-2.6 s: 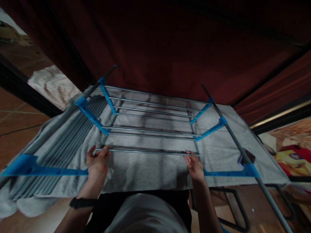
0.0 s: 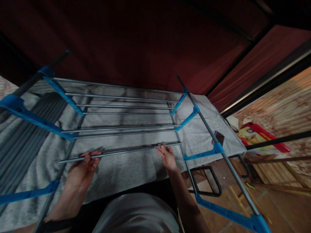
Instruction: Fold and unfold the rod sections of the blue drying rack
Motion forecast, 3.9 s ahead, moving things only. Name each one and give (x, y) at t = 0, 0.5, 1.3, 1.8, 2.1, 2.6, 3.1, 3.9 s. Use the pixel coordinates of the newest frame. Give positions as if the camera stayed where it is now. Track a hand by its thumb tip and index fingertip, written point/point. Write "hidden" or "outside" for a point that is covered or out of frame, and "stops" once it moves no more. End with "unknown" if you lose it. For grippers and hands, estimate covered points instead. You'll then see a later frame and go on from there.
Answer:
left hand: (93, 155)/(89, 155) (91, 154)/(86, 153) (90, 155)/(83, 160) (87, 155)/(86, 155) (90, 156)/(84, 158) (90, 153)/(87, 158) (85, 156)/(85, 156) (71, 157)/(67, 158)

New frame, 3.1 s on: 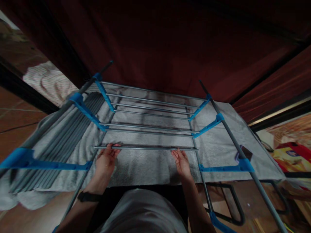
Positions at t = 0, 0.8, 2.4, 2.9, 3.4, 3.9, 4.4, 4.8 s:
gray metal rod: (146, 148) (149, 149) (148, 146) (148, 145) (146, 146) (145, 144) (143, 136) (141, 135)
left hand: (112, 146)/(112, 146) (103, 144)/(100, 144) unknown
right hand: (178, 150)/(179, 153) (179, 152)/(180, 151) (194, 145)/(195, 144) (198, 144)/(200, 144) (190, 150)/(195, 149) (188, 155)/(193, 152) (184, 158)/(188, 155) (183, 157)/(186, 155)

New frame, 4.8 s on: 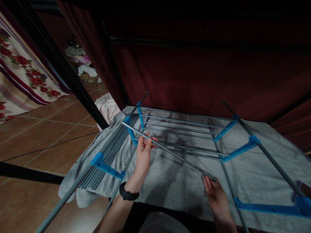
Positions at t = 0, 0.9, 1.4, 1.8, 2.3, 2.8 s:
gray metal rod: (168, 151) (162, 123) (175, 148) (172, 159) (175, 159) (279, 149)
left hand: (152, 138)/(149, 136) (167, 150)/(166, 144) (168, 156)/(166, 153) (164, 163)/(163, 159) (161, 163)/(159, 159) (184, 162)/(182, 152)
right hand: (213, 183)/(216, 181) (168, 188)/(165, 186) (196, 165)/(194, 161) (216, 156)/(219, 154) (229, 156)/(230, 155) (227, 153)/(222, 145)

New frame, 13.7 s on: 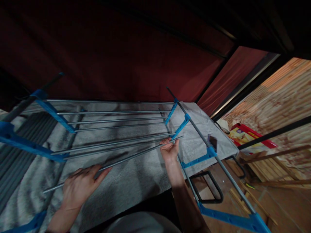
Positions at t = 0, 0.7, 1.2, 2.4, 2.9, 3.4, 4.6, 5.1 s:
gray metal rod: (126, 159) (130, 158) (141, 154) (128, 150) (129, 150) (126, 152) (128, 152) (127, 157)
left hand: (106, 170)/(102, 169) (105, 164)/(106, 163) (107, 157)/(106, 159) unknown
right hand: (179, 138)/(172, 141) (171, 140)/(173, 146) (174, 144)/(178, 148) (167, 133)/(168, 139) (167, 129)/(169, 136) (163, 129)/(164, 135) unknown

